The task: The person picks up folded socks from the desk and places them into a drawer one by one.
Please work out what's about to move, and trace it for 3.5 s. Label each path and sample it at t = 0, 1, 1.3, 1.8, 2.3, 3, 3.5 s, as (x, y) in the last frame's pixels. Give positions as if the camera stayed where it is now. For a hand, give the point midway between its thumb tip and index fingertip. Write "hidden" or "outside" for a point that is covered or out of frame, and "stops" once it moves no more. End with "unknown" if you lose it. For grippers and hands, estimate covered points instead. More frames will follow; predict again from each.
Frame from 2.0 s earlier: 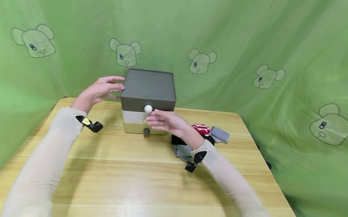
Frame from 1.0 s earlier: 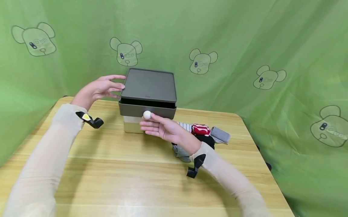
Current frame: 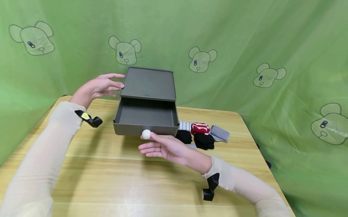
light gray folded socks: (191, 147) (191, 147) (191, 147) (191, 147) (184, 150) (184, 155) (195, 133)
right hand: (155, 136) (185, 111) (197, 114) (193, 145) (191, 149) (191, 151) (201, 129)

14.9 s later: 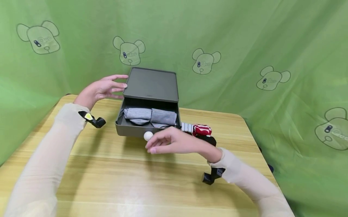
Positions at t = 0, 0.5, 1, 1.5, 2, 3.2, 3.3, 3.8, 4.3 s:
dark gray drawer with white knob: (149, 120) (149, 120) (149, 118) (149, 115) (150, 111) (151, 105) stops
right hand: (159, 150) (153, 143) (152, 139) (153, 131) (155, 124) (157, 113) (157, 113) (158, 121) (156, 122)

